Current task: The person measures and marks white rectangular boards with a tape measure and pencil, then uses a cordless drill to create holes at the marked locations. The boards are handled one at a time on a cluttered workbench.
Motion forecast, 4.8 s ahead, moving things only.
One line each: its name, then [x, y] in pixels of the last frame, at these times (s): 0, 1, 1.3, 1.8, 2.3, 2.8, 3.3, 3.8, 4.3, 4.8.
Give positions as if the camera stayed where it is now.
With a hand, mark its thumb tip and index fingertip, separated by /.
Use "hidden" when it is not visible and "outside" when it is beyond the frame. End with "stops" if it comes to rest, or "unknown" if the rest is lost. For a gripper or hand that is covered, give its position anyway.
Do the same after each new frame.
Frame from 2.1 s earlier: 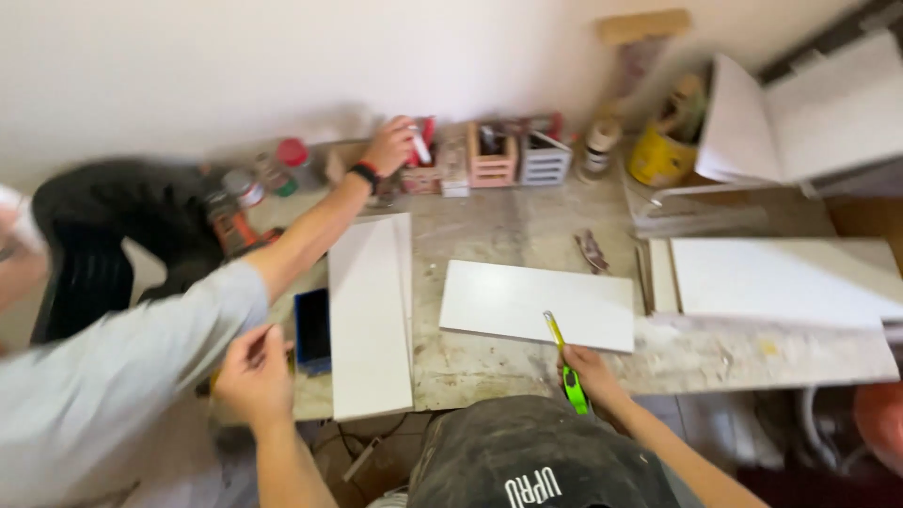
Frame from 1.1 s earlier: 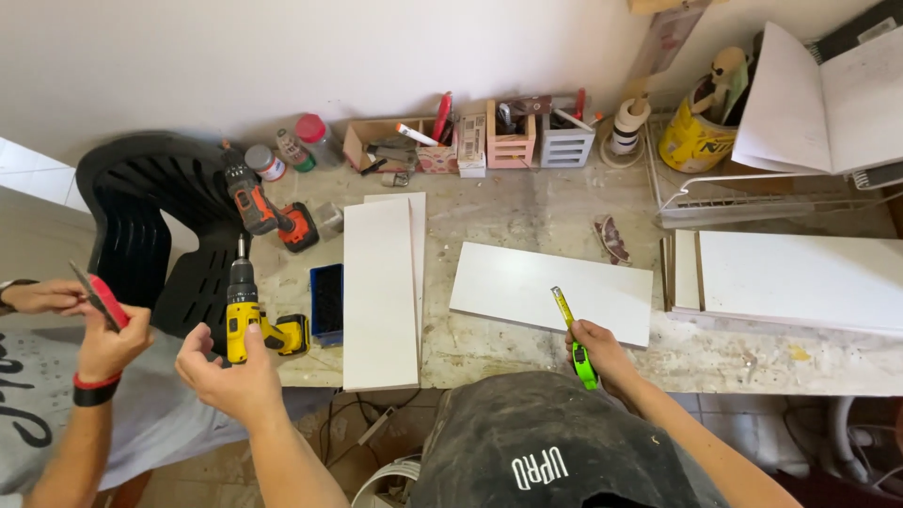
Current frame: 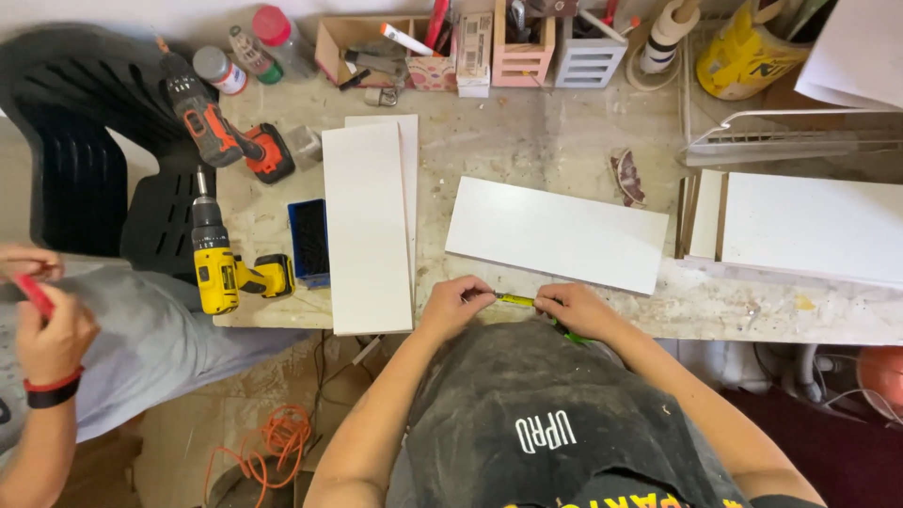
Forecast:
green tape measure: [573, 333] [583, 328] [602, 326] [652, 315] [647, 307] [576, 305] [539, 289] stops
left hand: [496, 297]/[492, 289] [479, 278]/[478, 276] [458, 262]/[455, 261] [447, 244]/[443, 247] [448, 269]/[447, 274] [448, 264]/[447, 263] stops
right hand: [536, 300]/[537, 313] [549, 297]/[556, 308] [575, 294]/[581, 303] [621, 284]/[647, 279] [618, 282]/[637, 277] [549, 278]/[556, 283] [512, 264]/[521, 270] stops

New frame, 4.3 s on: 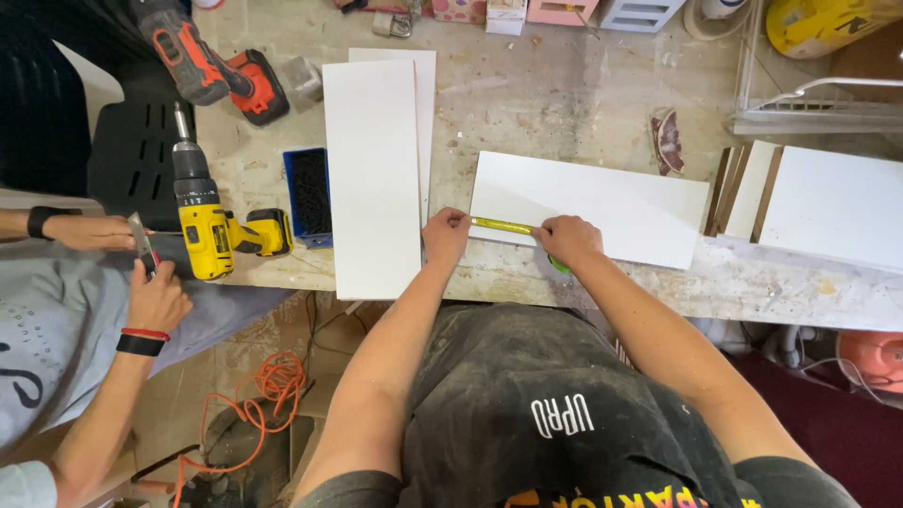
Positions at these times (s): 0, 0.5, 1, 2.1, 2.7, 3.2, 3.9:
green tape measure: [559, 261] [559, 263] [561, 265] hidden [587, 276] [566, 281] [606, 275]
long white board: [841, 207] [841, 207] [841, 207] [841, 207] [841, 207] [843, 204] [733, 217]
left hand: [468, 220]/[466, 219] [467, 221]/[466, 222] [468, 223]/[465, 223] [476, 215]/[460, 207] [608, 244]/[608, 261] [581, 245]/[584, 265] [649, 255]/[630, 242]
right hand: [535, 234]/[541, 239] [535, 234]/[540, 240] [536, 234]/[542, 239] [535, 240]/[542, 244] [734, 226]/[695, 209] outside [791, 217]/[842, 192]

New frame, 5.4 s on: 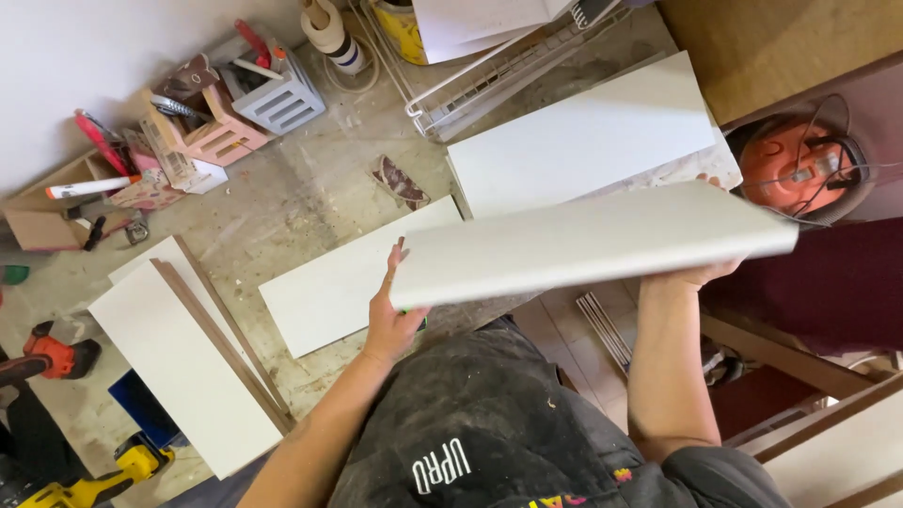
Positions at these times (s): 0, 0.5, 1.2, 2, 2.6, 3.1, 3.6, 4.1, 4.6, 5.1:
green tape measure: [411, 315] [396, 318] [402, 265] [457, 209] [469, 212] [435, 290] [424, 320] [409, 359] [397, 406] [404, 392]
long white board: [593, 246] [583, 243] [558, 187] [580, 147] [597, 144] [603, 133] stops
red pencil: hidden hidden hidden hidden hidden hidden hidden outside [145, 484] [378, 392]
left hand: [429, 294]/[395, 244] [420, 310]/[397, 268] [424, 243]/[417, 261] [464, 192]/[463, 201] [475, 201]/[460, 206] [429, 265]/[434, 266] [419, 309]/[413, 304] outside/[200, 500] [164, 495]/[185, 484] [390, 410]/[381, 393]
right hand: [769, 218]/[720, 176] [735, 185]/[691, 160] [724, 165]/[710, 155] [699, 114]/[697, 118] [706, 112]/[700, 130] [477, 262]/[471, 234] [416, 358]/[404, 311] [394, 374]/[390, 352] [380, 413]/[374, 392] [392, 373]/[396, 373]

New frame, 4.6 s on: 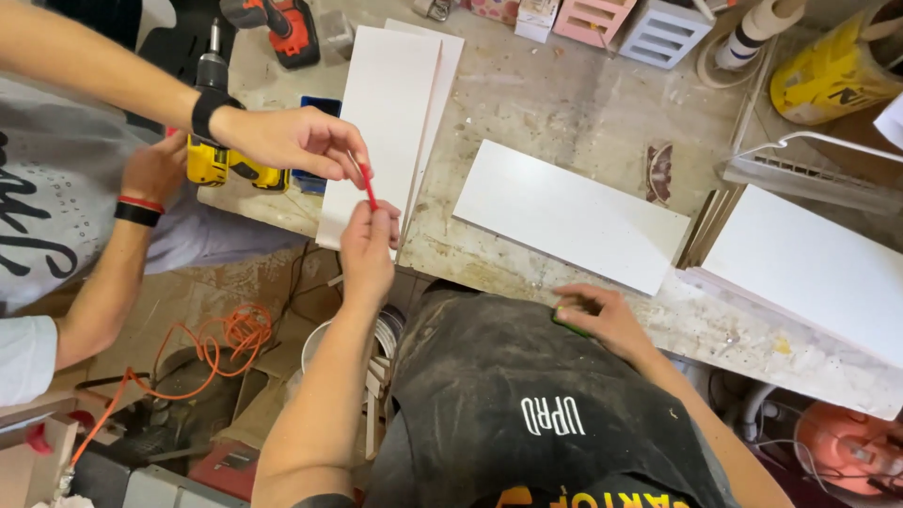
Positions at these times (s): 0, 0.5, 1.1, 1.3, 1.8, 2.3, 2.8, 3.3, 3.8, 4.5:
green tape measure: [573, 320] [548, 315] hidden hidden hidden hidden hidden hidden hidden hidden
red pencil: [370, 190] [543, 297] [438, 210] [440, 184] [439, 171] [427, 140] [441, 173] [430, 178] stops
left hand: [385, 213]/[400, 221] [542, 318]/[542, 300] [453, 234]/[447, 237] [450, 212]/[445, 214] [443, 186]/[444, 172] [429, 164]/[437, 137] [463, 169]/[465, 173] [457, 191]/[463, 187] [460, 197]/[462, 194] [458, 196]/[461, 195]
right hand: [560, 314]/[555, 294] [540, 293]/[536, 297] [538, 263]/[536, 262] [523, 238]/[527, 245] [506, 222]/[511, 230] [512, 222]/[514, 231] stops

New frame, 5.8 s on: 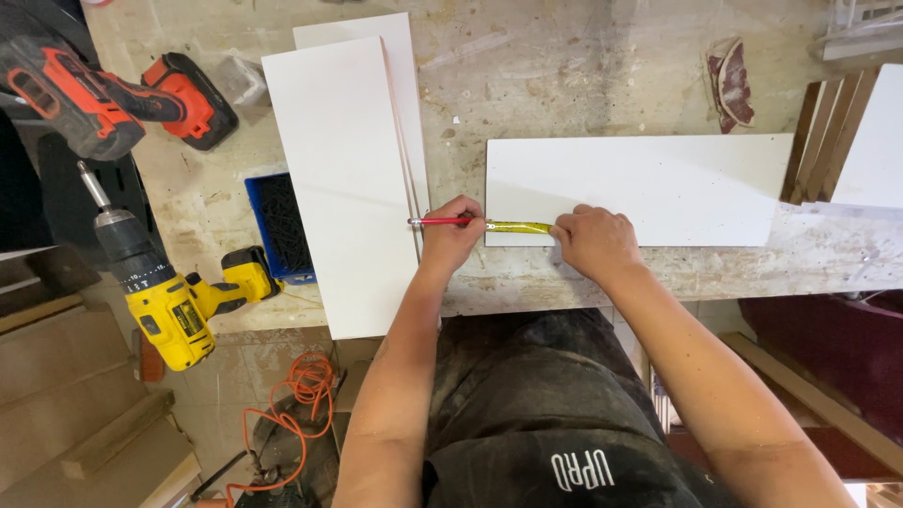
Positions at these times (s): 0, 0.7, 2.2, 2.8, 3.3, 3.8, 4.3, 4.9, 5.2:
green tape measure: hidden [588, 230] hidden hidden hidden [577, 315] [577, 259] [521, 110] [544, 61]
red pencil: [449, 222] [421, 187] [443, 170] [443, 170] [442, 170] [478, 281] [548, 282] [495, 136] [527, 81]
left hand: [481, 224]/[484, 220] [466, 178]/[469, 170] [480, 173]/[482, 166] [481, 169]/[483, 165] [481, 169]/[483, 165] [512, 247]/[519, 244] [583, 261]/[574, 239] [528, 110]/[502, 91] [550, 55]/[527, 34]
right hand: [558, 230]/[559, 233] [557, 189]/[551, 194] [553, 178]/[562, 195] [554, 177]/[559, 193] [555, 179]/[555, 189] [547, 262]/[541, 284] [648, 249]/[635, 220] [729, 287]/[772, 267] [734, 267]/[780, 239]

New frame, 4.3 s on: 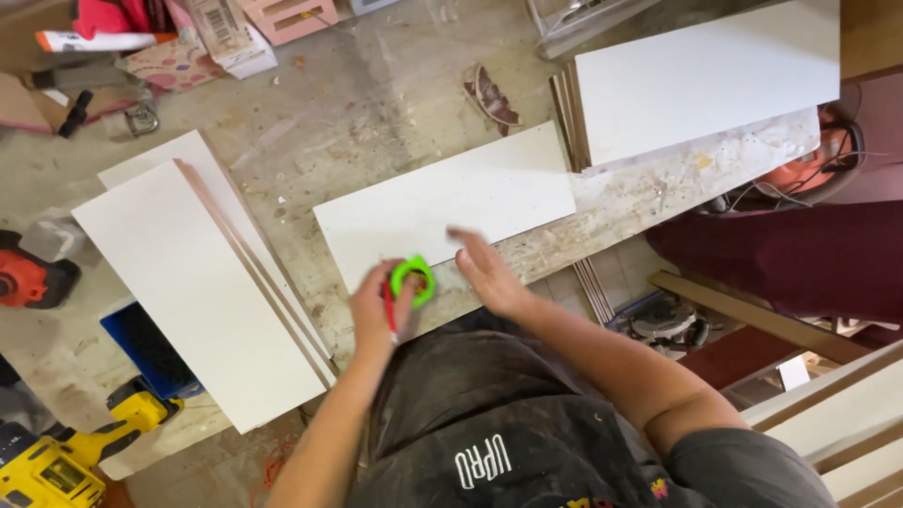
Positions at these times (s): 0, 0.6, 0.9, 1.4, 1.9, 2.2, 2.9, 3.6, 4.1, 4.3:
green tape measure: [412, 281] [324, 174] [333, 127] [323, 134] [323, 134] [323, 134] [323, 134] hidden hidden hidden
short white board: [449, 206] [449, 206] [449, 206] [440, 212] [431, 213] [440, 209] [447, 204] [412, 258] stops
red pencil: [389, 310] [310, 203] [326, 147] [329, 282] [364, 359] [403, 349] [347, 248] stops
orange and black cordless drill: [21, 275] [21, 275] [21, 275] [21, 275] [21, 275] [21, 275] [21, 275] [21, 275] outside outside
left hand: [417, 281]/[404, 265] [330, 172]/[304, 163] [336, 121]/[310, 110] [338, 252]/[317, 254] [363, 334]/[358, 326] [388, 333]/[386, 324] [303, 306]/[306, 311] [334, 457]/[346, 462] [342, 481]/[353, 484] [306, 496]/[302, 494]
right hand: [455, 255]/[449, 231] [565, 254]/[590, 225] [555, 237]/[582, 202] [521, 215]/[549, 176] [479, 152]/[499, 105] [480, 139]/[493, 94] [487, 218]/[480, 183] outside outside outside

